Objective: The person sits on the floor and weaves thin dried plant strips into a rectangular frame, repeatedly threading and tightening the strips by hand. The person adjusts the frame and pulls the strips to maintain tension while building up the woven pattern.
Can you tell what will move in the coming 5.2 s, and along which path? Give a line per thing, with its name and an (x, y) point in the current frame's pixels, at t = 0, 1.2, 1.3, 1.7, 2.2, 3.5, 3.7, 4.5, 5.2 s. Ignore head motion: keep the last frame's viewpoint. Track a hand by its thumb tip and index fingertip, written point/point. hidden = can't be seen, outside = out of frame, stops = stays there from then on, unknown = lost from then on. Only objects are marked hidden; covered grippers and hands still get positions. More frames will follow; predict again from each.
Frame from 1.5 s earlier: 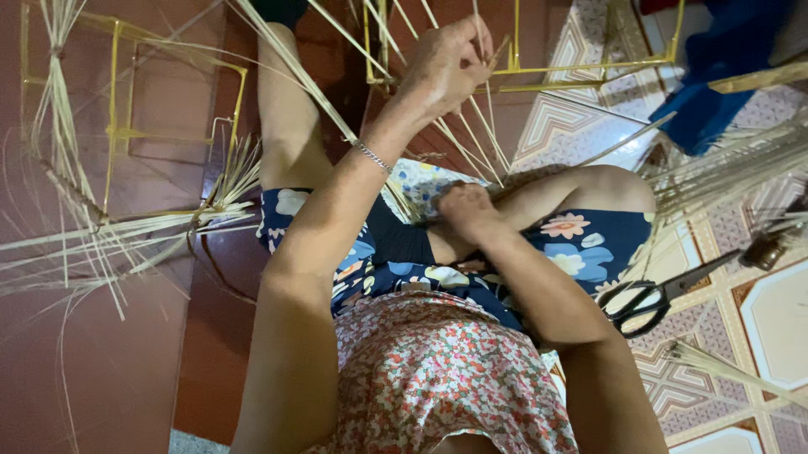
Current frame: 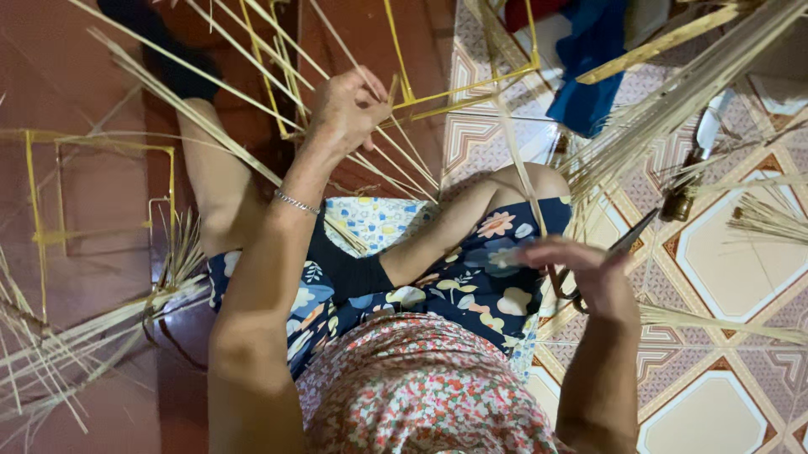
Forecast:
yellow rectangular frame: (398, 32) (396, 28) (395, 29) (394, 26) (384, 18) (391, 17) (386, 9) (386, 21) (385, 20)
flat tan binding strip: (528, 189) (463, 256) (464, 257) (452, 246) (462, 232) (410, 102) (385, 23) (357, 73) (413, 126)
thin pale bamboo stick: (341, 44) (324, 51) (327, 56) (320, 52) (310, 58) (393, 44) outside (376, 22) (376, 21)
left hand: (389, 105)/(382, 97) (392, 118)/(389, 115) (393, 118)/(388, 116) (392, 116)/(387, 115) (390, 108)/(388, 103) (395, 121)/(380, 106) (386, 119)/(380, 108) (393, 118)/(396, 117) (393, 116)/(397, 109)
right hand: (633, 257)/(534, 259) (416, 183)/(413, 187) (415, 179)/(410, 182) (398, 155)/(393, 156) (419, 152)/(412, 141) (401, 19)/(401, 10) (374, 8)/(395, 19) (411, 131)/(413, 120) (431, 132)/(434, 133)

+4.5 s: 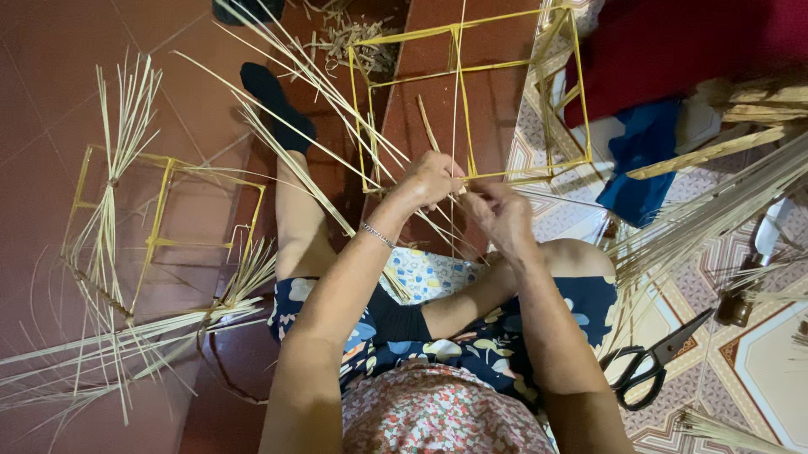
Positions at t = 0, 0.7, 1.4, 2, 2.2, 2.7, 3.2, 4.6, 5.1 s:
flat tan binding strip: (433, 139) (473, 188) (573, 151) (481, 154) (431, 123) (464, 180) (486, 183) (454, 99) (413, 146)
thin pale bamboo stick: (456, 101) (456, 100) (456, 96) (460, 89) (463, 89) (472, 92) (472, 103) (489, 101) (475, 97)
left hand: (458, 179)/(460, 179) (458, 178)/(462, 172) (444, 190)/(448, 157) (460, 179)/(462, 174) (465, 177)/(466, 180) (462, 174)/(461, 176) (460, 179)/(456, 171) (467, 181)/(464, 180) (466, 180)/(462, 180)
right hand: (472, 193)/(475, 184) (489, 195)/(491, 197) (494, 134)/(501, 121) (470, 110)/(469, 98) (511, 149)/(509, 146) (475, 192)/(474, 196) (501, 186)/(505, 181) (467, 196)/(475, 185) (465, 199)/(476, 191)

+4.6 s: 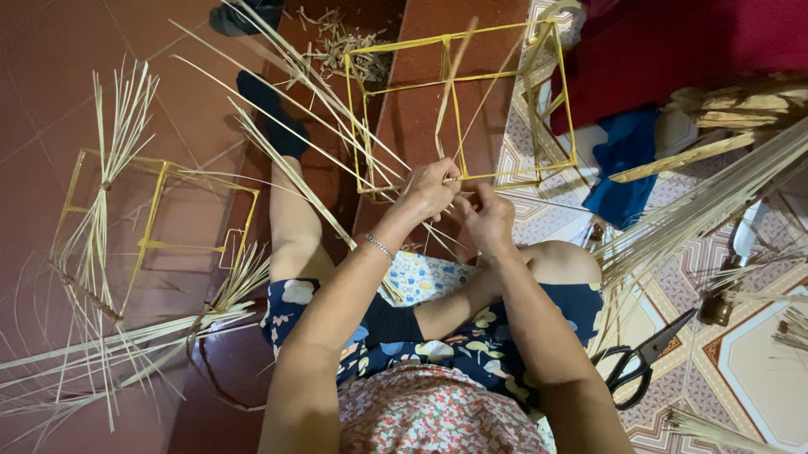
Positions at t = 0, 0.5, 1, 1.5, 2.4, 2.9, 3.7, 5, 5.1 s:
flat tan binding strip: (446, 101) (406, 147) (462, 197) (467, 191) (589, 148) (535, 130) (600, 150) (487, 182) (487, 185)
thin pale bamboo stick: (480, 103) (466, 99) (457, 96) (459, 95) (451, 98) (443, 103) (447, 103) (439, 109) (439, 109)
left hand: (459, 182)/(456, 181) (458, 181)/(454, 180) (454, 175)/(452, 178) (454, 172)/(449, 176) (462, 185)/(464, 177) (456, 186)/(465, 176) (459, 184)/(478, 170) (311, 215)/(312, 223) (323, 219)/(323, 227)
right hand: (458, 196)/(466, 186) (457, 200)/(468, 191) (472, 193)/(474, 189) (472, 200)/(473, 205) (495, 161)/(500, 136) (486, 206)/(489, 184) (507, 146)/(517, 137) (490, 184)/(497, 184) (489, 184)/(496, 188)

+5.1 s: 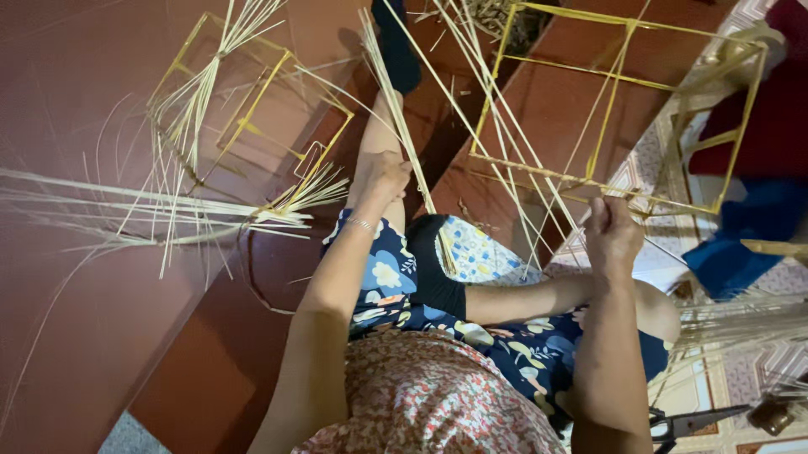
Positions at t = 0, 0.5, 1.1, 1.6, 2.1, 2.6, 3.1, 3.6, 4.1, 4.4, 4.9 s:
flat tan binding strip: (591, 198) (588, 202) (589, 203) (593, 207) (601, 206) (613, 212) (741, 255) (714, 173) (623, 136) (591, 216) (588, 208)
thin pale bamboo stick: hidden hidden (381, 117) (328, 104) (581, 105) (652, 123) (646, 115) (665, 127) (655, 126) (639, 120) (600, 107)
left hand: (406, 169)/(403, 177) (416, 166)/(413, 173) (401, 144)/(404, 137) (297, 68)/(296, 71) (585, 117)/(587, 108) (613, 173)/(611, 173) (605, 181)/(606, 178) (598, 189)/(614, 190) (596, 192)/(593, 189) (594, 188)/(597, 187) (600, 189)/(599, 186)
right hand: (595, 199)/(600, 205) (592, 201)/(595, 204) (591, 203)/(593, 207) (593, 205)/(596, 212) (602, 223)/(604, 229) (616, 227)/(620, 226) (647, 188)/(659, 193) (614, 207)/(620, 213) (593, 214)/(602, 210) (581, 212)/(591, 213) (595, 212)/(594, 214)

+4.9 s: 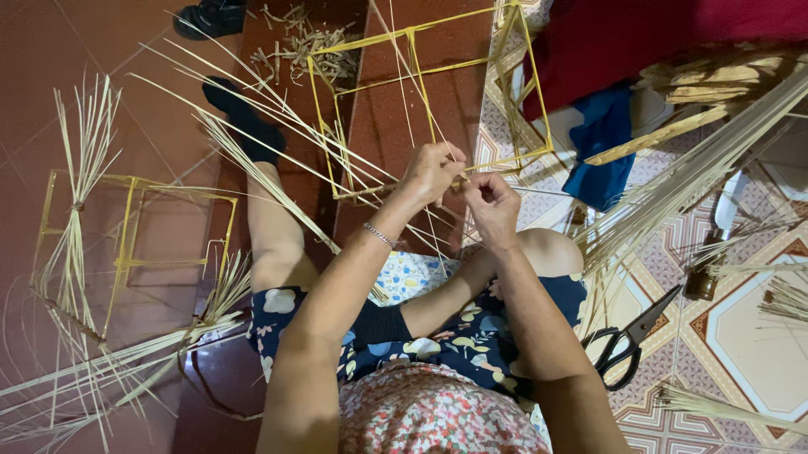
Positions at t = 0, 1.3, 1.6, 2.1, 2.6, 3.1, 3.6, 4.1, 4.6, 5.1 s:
yellow rectangular frame: (425, 101) (425, 102) (427, 105) (430, 106) (429, 104) (434, 98) (443, 92) stops
flat tan binding strip: (462, 184) (550, 128) (481, 178) (560, 169) (483, 178) (484, 190) (502, 168) stops
thin pale bamboo stick: (422, 101) (512, 109) (470, 97) (485, 102) (482, 98) (443, 90) stops
thin pale bamboo stick: hidden hidden hidden hidden hidden hidden hidden (258, 190) (175, 196) (243, 184)
left hand: (462, 164)/(462, 161) (462, 177)/(470, 173) (469, 179)/(472, 169) (470, 177)/(481, 163) (471, 175)/(475, 175) (317, 191)/(310, 175) (307, 212)/(308, 224) (307, 218)/(311, 219) (203, 191)/(204, 192) (251, 158)/(257, 157)
right hand: (469, 184)/(469, 186) (499, 141)/(507, 146) (482, 190)/(491, 184) (492, 143)/(498, 135) (486, 184)/(491, 175) (492, 177)/(489, 171) (506, 175)/(508, 177) stops

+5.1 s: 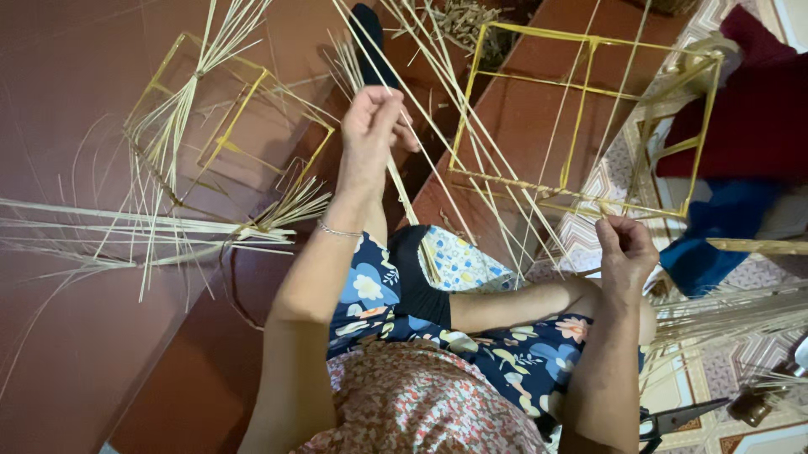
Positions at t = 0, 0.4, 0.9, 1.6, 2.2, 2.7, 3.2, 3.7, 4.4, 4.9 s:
thin pale bamboo stick: (404, 120) (396, 176) (407, 154) (407, 154) (407, 154) (407, 154) (407, 154) (407, 154) (407, 154) hidden
thin pale bamboo stick: hidden hidden hidden hidden (306, 107) (353, 113) (350, 113) (317, 91) (349, 138) (495, 116)
left hand: (395, 98)/(398, 99) (393, 173)/(395, 166) (391, 166)/(394, 169) (380, 157)/(379, 153) (355, 130)/(353, 122) (370, 152)/(374, 150) (364, 139)/(369, 137) (310, 80)/(311, 79) (376, 165)/(375, 165) (521, 151)/(522, 144)

